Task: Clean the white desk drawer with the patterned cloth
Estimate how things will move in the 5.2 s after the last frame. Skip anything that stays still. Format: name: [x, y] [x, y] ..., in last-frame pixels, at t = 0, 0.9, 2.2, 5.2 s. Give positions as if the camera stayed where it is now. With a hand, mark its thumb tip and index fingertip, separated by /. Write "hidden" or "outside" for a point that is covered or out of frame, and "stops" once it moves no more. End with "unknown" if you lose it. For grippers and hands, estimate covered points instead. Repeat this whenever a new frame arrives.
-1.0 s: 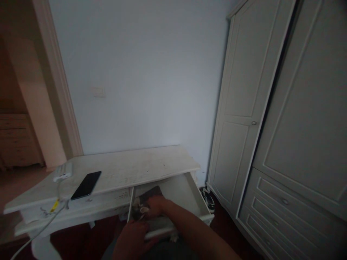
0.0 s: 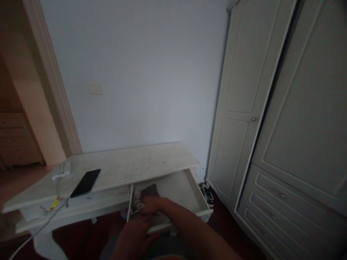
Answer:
patterned gray-brown cloth: [143, 199] [144, 198] [133, 202] [139, 214]
left hand: [156, 233]/[152, 229] [158, 232]/[156, 227] [128, 218]/[137, 205] [137, 209]/[135, 199]
right hand: [141, 215]/[141, 212] [141, 214]/[141, 207] [167, 237]/[172, 219] [165, 234]/[175, 223]

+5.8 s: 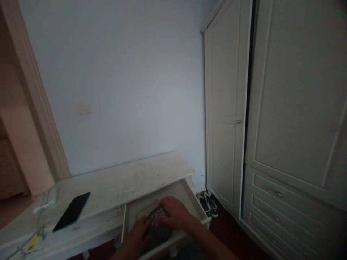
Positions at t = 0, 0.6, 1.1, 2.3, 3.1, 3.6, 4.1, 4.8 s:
patterned gray-brown cloth: [156, 222] [171, 200] [139, 217] [148, 225] [159, 207] [147, 216] stops
left hand: [149, 240]/[154, 219] [149, 242]/[153, 242] [149, 243]/[151, 243] stops
right hand: [157, 226]/[158, 208] [173, 204]/[171, 194] [143, 229]/[136, 221] [155, 239]/[144, 232] [157, 206]/[158, 201] [142, 229]/[148, 215] [144, 233]/[148, 218] [144, 233]/[148, 218]

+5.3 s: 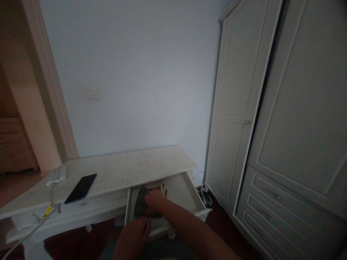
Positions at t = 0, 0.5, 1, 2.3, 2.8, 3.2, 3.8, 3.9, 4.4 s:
patterned gray-brown cloth: [147, 202] [147, 202] [147, 202] [146, 207] [173, 194] [161, 194] [145, 207] [147, 208] [174, 202]

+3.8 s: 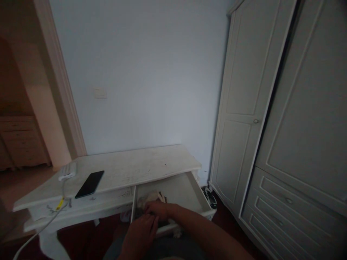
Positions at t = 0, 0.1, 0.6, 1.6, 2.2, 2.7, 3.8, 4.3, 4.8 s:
patterned gray-brown cloth: [150, 204] [152, 206] [178, 202] [169, 189] [175, 196] [177, 191] hidden [148, 203] [180, 188]
right hand: [152, 222]/[148, 221] [154, 223]/[152, 222] [179, 211]/[175, 204] [165, 194]/[165, 187] [171, 201]/[172, 197] [173, 194]/[173, 186] unknown

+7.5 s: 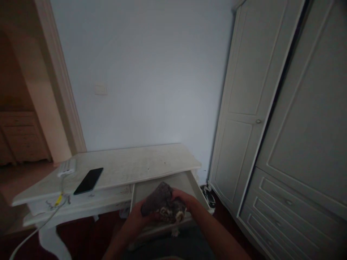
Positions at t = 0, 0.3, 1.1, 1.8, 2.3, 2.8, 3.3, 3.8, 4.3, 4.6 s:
patterned gray-brown cloth: [163, 204] [179, 197] [185, 217] [200, 195] [189, 198] [161, 206] [196, 195] [166, 206] [192, 196] [160, 205]
white desk drawer: [169, 202] [169, 202] [165, 205] [166, 195] [167, 193] stops
left hand: [159, 215]/[156, 198] [174, 198]/[171, 191] [156, 225]/[154, 231] [154, 217]/[155, 213] [158, 211]/[154, 209] [145, 215]/[147, 215] [154, 212]/[148, 212] [151, 212]/[147, 212] [154, 212]/[148, 210] [146, 214]/[146, 216]

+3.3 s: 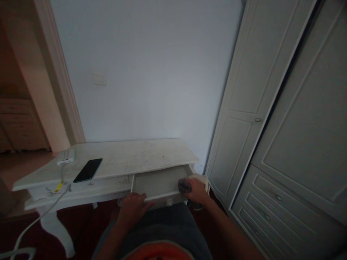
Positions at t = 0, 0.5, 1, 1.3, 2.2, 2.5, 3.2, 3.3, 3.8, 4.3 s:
patterned gray-brown cloth: [192, 188] [162, 197] [188, 188] [157, 195] [160, 198] [182, 191] [167, 193] [176, 190] [168, 192] [184, 189]
left hand: [151, 201]/[145, 201] [148, 201]/[145, 201] [151, 201]/[145, 200] [143, 203]/[143, 205] [145, 202]/[143, 206] [152, 201]/[146, 202] [147, 203]/[146, 202] [150, 202]/[146, 201] [146, 203]/[145, 203] [151, 201]/[146, 200]
right hand: [182, 192]/[183, 187] [151, 206]/[154, 197] [177, 192]/[177, 188] [145, 208]/[147, 198] [148, 209]/[151, 198] [173, 194]/[174, 190] [158, 209]/[159, 198] [168, 204]/[168, 193] [154, 207]/[156, 196] [173, 197]/[173, 187]

